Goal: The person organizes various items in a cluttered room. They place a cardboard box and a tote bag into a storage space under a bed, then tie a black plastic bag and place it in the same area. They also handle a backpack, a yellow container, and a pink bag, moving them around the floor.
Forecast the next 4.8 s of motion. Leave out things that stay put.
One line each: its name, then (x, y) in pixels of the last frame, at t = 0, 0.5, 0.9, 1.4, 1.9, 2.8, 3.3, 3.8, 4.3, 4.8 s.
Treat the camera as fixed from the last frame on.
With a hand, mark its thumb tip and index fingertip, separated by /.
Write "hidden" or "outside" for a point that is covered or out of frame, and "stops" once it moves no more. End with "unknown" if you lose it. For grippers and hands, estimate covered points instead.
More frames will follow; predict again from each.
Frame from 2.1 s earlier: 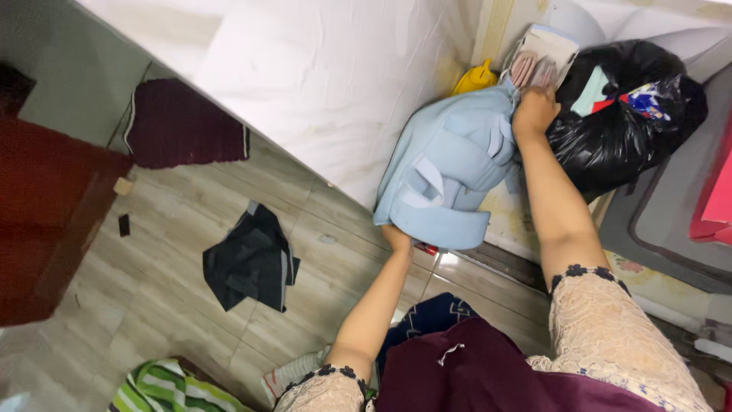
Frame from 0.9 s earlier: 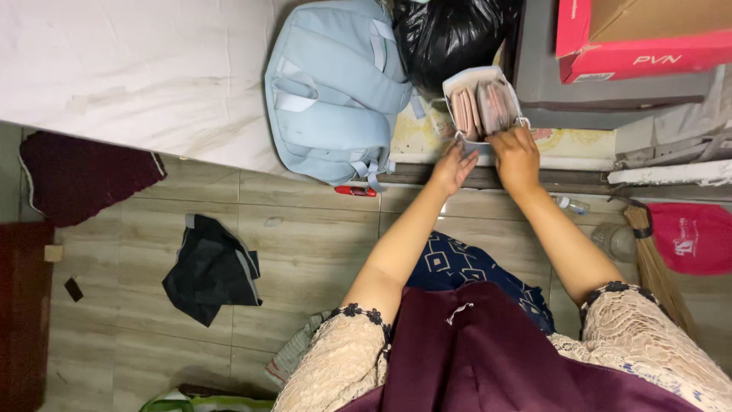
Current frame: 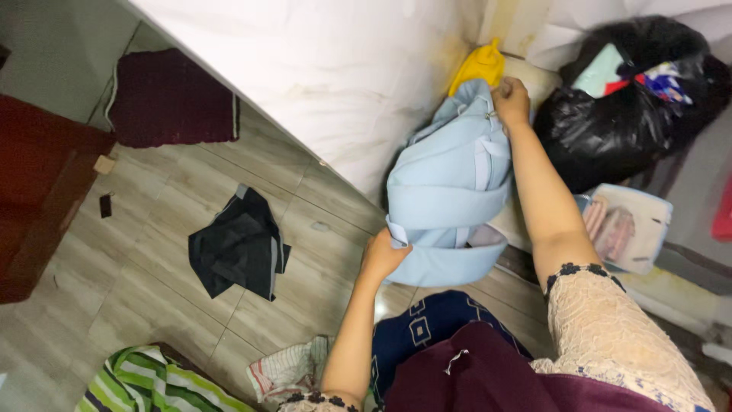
light blue backpack: (448, 189) (417, 178) (412, 179) (424, 184) (487, 144) (580, 114) (567, 119) stops
yellow plastic container: (478, 68) (470, 55) (499, 87) (498, 50) (594, 139) (675, 317) (686, 282) (679, 284) (639, 277) (643, 270)
clear round jar: outside outside outside outside outside outside outside outside outside (731, 410)
left hand: (411, 246)/(398, 230) (379, 235)/(369, 224) (383, 228)/(372, 217) (394, 238)/(385, 211) (490, 99)/(479, 82) (573, 222)/(589, 205) (611, 315)/(621, 306) (670, 304)/(699, 297) (647, 288)/(672, 290) (653, 285)/(679, 286)
right hand: (491, 85)/(503, 75) (465, 78)/(479, 57) (485, 77)/(507, 87) (496, 64)/(498, 61) (608, 174)/(584, 152) (669, 329)/(655, 318) (675, 272)/(659, 283) (640, 289)/(634, 295) outside (688, 391)/outside

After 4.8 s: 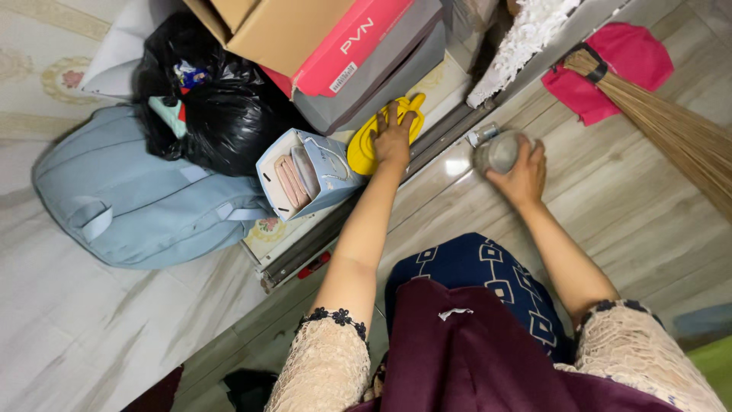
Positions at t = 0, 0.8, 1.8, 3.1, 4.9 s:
clear round jar: (501, 153) (436, 62) (428, 75) (428, 75) hidden
pink fabric bag: (612, 66) (612, 66) (612, 66) (582, 144) hidden
left hand: (401, 131)/(412, 112) (403, 161)/(404, 145) (351, 217)/(346, 210) (382, 290)/(374, 276) (386, 384)/(381, 377)
right hand: (488, 164)/(522, 126) (425, 89)/(442, 48) (379, 171)/(376, 153) (550, 186)/(558, 174) (267, 273)/(256, 261)

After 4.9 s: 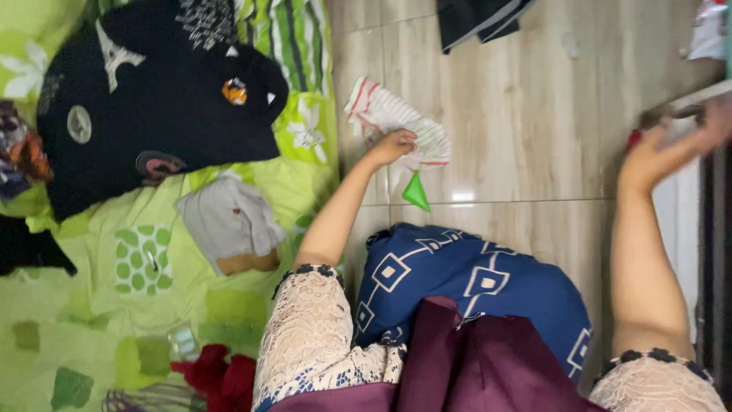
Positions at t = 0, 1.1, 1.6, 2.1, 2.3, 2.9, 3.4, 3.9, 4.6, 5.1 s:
black sheet with grey edging: (480, 21) (480, 21) outside (439, 90) (468, 116) (441, 135) (321, 73) (393, 142) outside outside
white cloth with red stripes: (397, 124) (380, 132) (378, 144) (384, 152) (406, 196) (406, 196) (406, 196) (406, 196) (406, 196) (431, 148)
left hand: (418, 146)/(422, 135) (392, 152)/(400, 120) (384, 151)/(398, 124) (391, 135)/(377, 111) (419, 102)/(413, 89) (410, 131)/(414, 131) (337, 124)/(339, 138) (391, 189)/(390, 196) (258, 247)/(220, 246) (342, 209)/(340, 188)
right hand: (665, 114)/(700, 107) (438, 79)/(458, 46) (453, 60)/(453, 59) (469, 214)/(465, 214) (487, 243)/(480, 239) (521, 159)/(529, 151) (528, 93)/(533, 87) (481, 179)/(506, 185) (326, 109)/(335, 101) (458, 183)/(463, 166)

